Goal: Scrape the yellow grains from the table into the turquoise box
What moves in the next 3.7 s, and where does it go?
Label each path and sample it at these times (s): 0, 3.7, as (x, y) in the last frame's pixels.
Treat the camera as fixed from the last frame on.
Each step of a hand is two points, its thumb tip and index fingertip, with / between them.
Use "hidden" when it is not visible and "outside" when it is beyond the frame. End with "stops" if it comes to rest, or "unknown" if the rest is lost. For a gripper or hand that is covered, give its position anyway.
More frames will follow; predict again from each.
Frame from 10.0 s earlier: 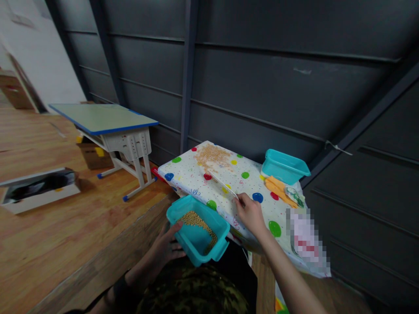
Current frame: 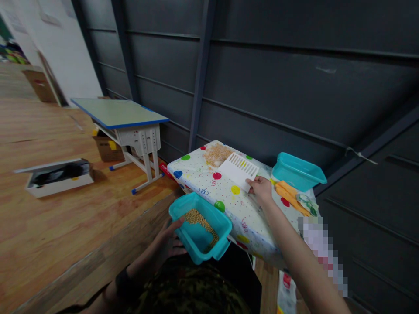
white slotted plastic scraper: (238, 169) (227, 173)
right hand: (243, 176)/(253, 180) (235, 183)/(240, 188)

